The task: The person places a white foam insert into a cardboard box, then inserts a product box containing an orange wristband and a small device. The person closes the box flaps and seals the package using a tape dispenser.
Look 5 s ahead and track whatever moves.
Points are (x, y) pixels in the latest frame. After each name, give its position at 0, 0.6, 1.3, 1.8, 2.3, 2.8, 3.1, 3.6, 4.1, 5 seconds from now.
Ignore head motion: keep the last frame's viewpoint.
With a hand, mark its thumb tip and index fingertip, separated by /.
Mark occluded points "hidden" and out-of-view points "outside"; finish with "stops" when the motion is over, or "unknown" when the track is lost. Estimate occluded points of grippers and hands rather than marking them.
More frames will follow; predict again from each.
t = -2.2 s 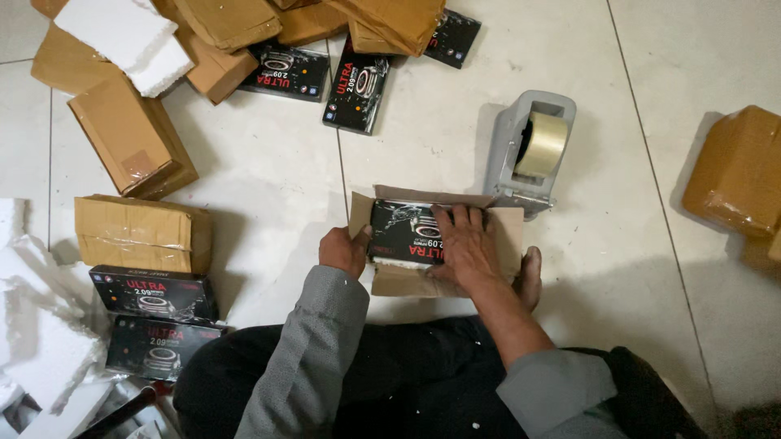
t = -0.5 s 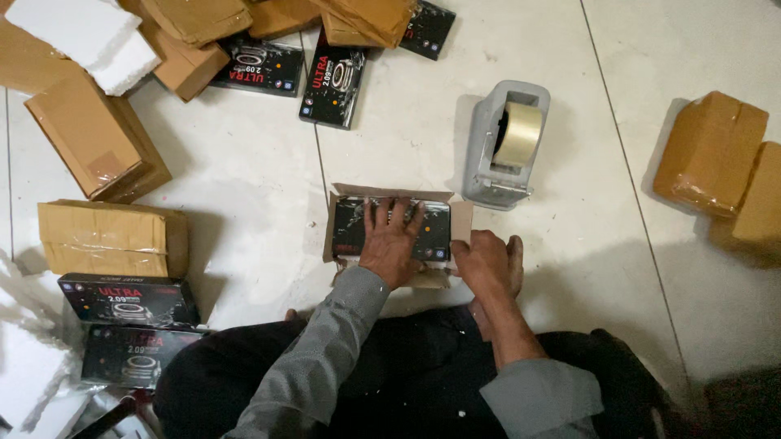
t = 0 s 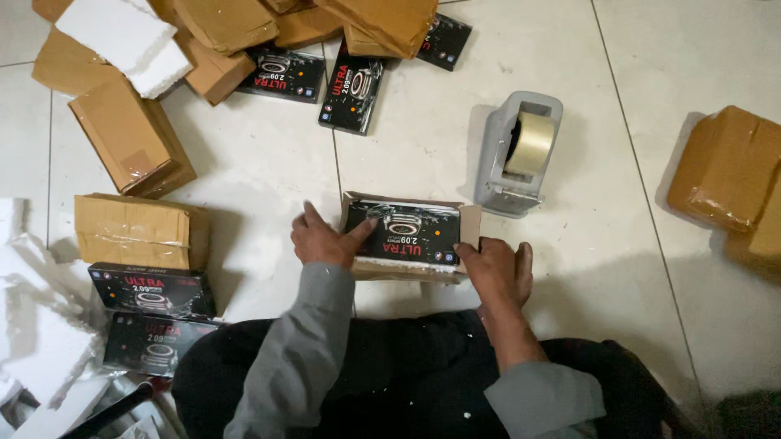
brown cardboard box: (408, 237) (407, 235) (403, 246) (393, 245) (399, 242) (399, 237) (390, 239) (395, 239) (394, 241) (405, 240)
black ULTRA product box: (403, 234) (406, 228) (404, 241) (398, 239) (403, 236) (405, 235) (399, 239) (396, 247) (390, 245) (395, 236)
left hand: (370, 226)/(306, 207) (364, 236)/(354, 236) (361, 223)/(337, 223) (383, 202)/(367, 188) (416, 286)/(385, 188) (401, 287)/(400, 185) (395, 284)/(399, 187) (399, 284)/(393, 188) (351, 258)/(315, 261) (376, 262)/(369, 268)
right hand: (458, 246)/(462, 249) (452, 239)/(459, 235) (467, 234)/(460, 249) (425, 248)/(448, 235) (438, 257)/(454, 233) (443, 243)/(446, 239) (415, 264)/(433, 229) (410, 234)/(424, 197) (409, 230)/(411, 196) (379, 248)/(418, 192)

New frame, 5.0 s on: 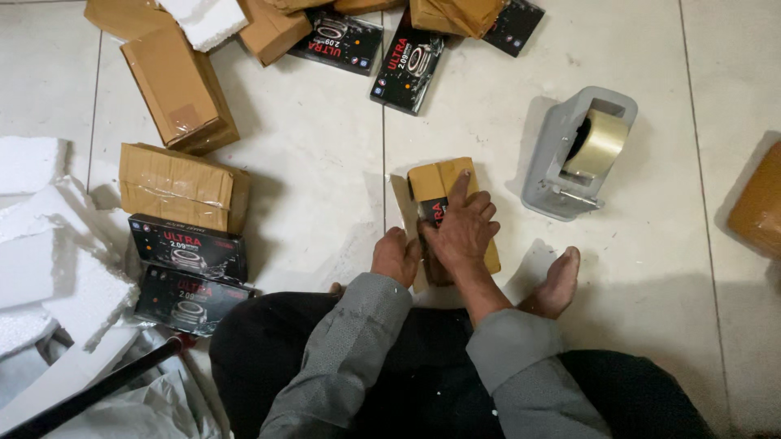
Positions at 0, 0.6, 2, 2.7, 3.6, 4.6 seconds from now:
brown cardboard box: (448, 222) (451, 204) (449, 200) (452, 199) (463, 199) (462, 208)
black ULTRA product box: (438, 217) (451, 204) hidden hidden hidden hidden
left hand: (415, 241)/(406, 246) (423, 202)/(437, 183) (434, 199)/(426, 158) (437, 203)/(438, 163) (465, 191)/(456, 152) (484, 247)/(487, 178)
right hand: (420, 227)/(469, 174) (453, 211)/(479, 175) (467, 217)/(482, 176) (458, 219)/(487, 175) (475, 215)/(483, 181) (514, 246)/(573, 226)

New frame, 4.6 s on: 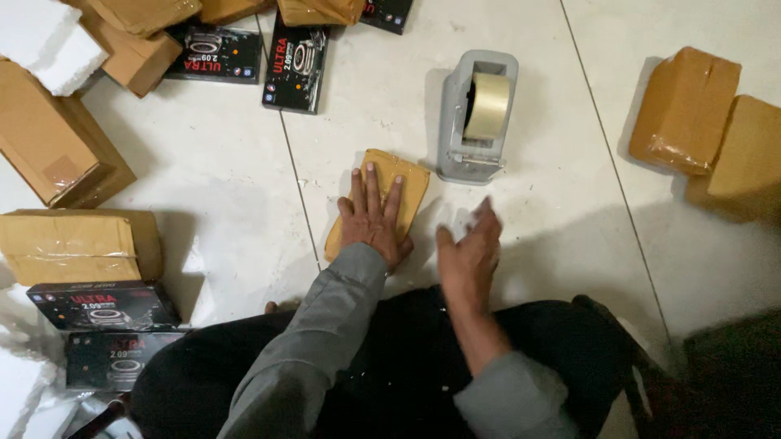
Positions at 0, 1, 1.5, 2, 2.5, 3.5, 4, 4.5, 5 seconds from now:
brown cardboard box: (378, 210) (379, 211) (379, 206) (380, 205) (381, 205) (396, 197) stops
gray tape dispenser with clear tape: (478, 116) (438, 84) (426, 89) (426, 88) (428, 87) (424, 86) (429, 85) stops
left hand: (409, 242)/(395, 175) (411, 252)/(394, 180) (417, 247)/(394, 175) (418, 245)/(395, 173) (420, 244)/(396, 173) (433, 228)/(406, 161) stops
right hand: (438, 235)/(487, 205) (456, 109)/(454, 114) (429, 108)/(434, 117) (435, 109)/(436, 115) (430, 111)/(439, 122) (427, 109)/(428, 115) (428, 112)/(443, 119) (466, 115)/(463, 117) (463, 110)/(454, 107)

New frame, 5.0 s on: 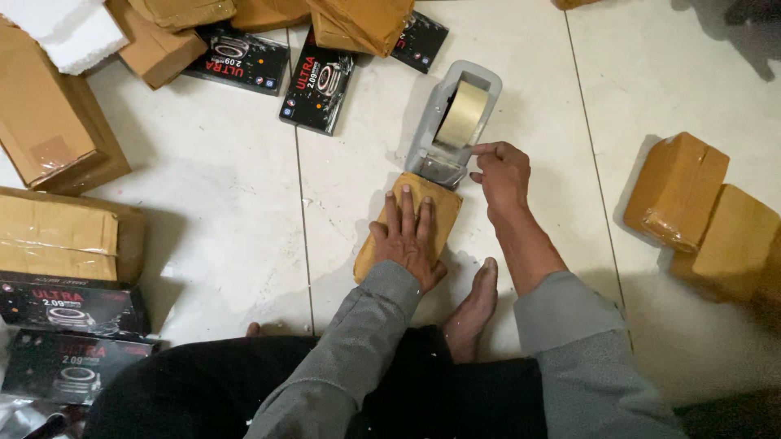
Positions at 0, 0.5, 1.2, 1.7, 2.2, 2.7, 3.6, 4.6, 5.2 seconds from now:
brown cardboard box: (408, 230) (401, 241) (368, 247) (374, 212) (399, 183) (419, 173) (417, 178) (417, 179) (424, 178)
gray tape dispenser with clear tape: (454, 124) (451, 128) (488, 192) (481, 215) (485, 201) (507, 229) (508, 226) (508, 216) (514, 223)
left hand: (444, 269)/(424, 197) (434, 277)/(420, 207) (413, 253)/(361, 203) (418, 215)/(361, 171) (444, 188)/(394, 140) (459, 198)/(428, 134) (464, 219)/(428, 143) (471, 179)/(419, 131) (459, 149)/(403, 115)
right hand: (483, 157)/(473, 152) (494, 137)/(448, 71) (494, 221)/(530, 166) (471, 246)/(538, 192) (464, 216)/(536, 188) (526, 207)/(543, 196) (499, 182)/(501, 186) (534, 179)/(531, 184) (510, 184)/(507, 181)

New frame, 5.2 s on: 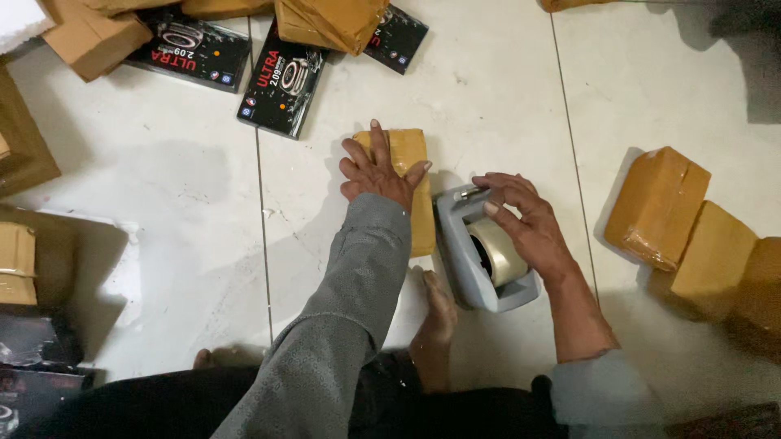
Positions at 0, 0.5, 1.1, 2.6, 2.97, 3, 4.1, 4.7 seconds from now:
brown cardboard box: (393, 193) (396, 184) (455, 168) (455, 168) (454, 168) (452, 169) (455, 172) (453, 176)
gray tape dispenser with clear tape: (487, 248) (493, 262) (502, 302) (499, 293) stops
left hand: (431, 163)/(372, 122) (430, 151)/(367, 113) (481, 153)/(423, 111) (470, 174)/(406, 114) (465, 178)/(409, 109) (464, 180)/(411, 107) (466, 178)/(412, 123) (461, 179)/(408, 121)
right hand: (485, 208)/(482, 204) (482, 223)/(483, 222) (487, 269)/(485, 268) (454, 100)/(455, 109) (460, 104)/(463, 101) (459, 105)/(463, 104) (471, 128)/(473, 117) (499, 131)/(490, 124)

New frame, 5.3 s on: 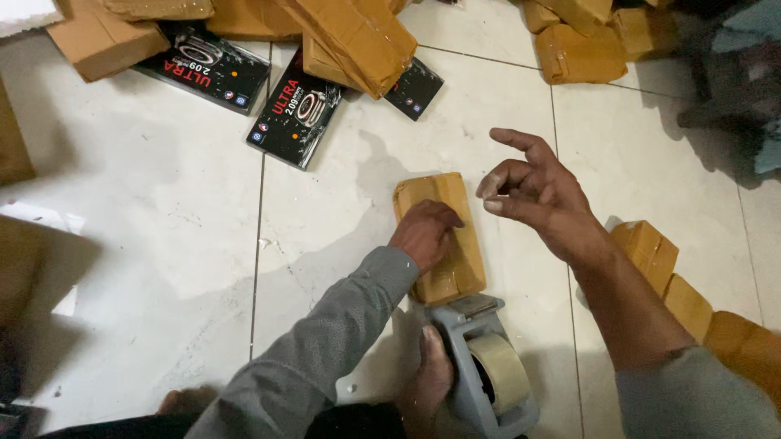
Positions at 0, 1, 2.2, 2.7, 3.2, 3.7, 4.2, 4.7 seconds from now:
brown cardboard box: (439, 238) (437, 241) (437, 241) (437, 241) (437, 241) (437, 241) (429, 238) (414, 240)
left hand: (449, 234)/(457, 225) (426, 186)/(428, 186) (428, 184)/(427, 182) (436, 186)/(436, 186) (441, 185)/(438, 192) (444, 183)/(437, 191) (404, 204)/(407, 208) (412, 216)/(414, 221)
right hand: (493, 206)/(494, 143) (456, 180)/(456, 156) (454, 195)/(451, 191) (447, 177)/(445, 179) (470, 206)/(463, 201) (470, 239)/(465, 234) (439, 234)/(452, 213) (434, 222)/(438, 220)

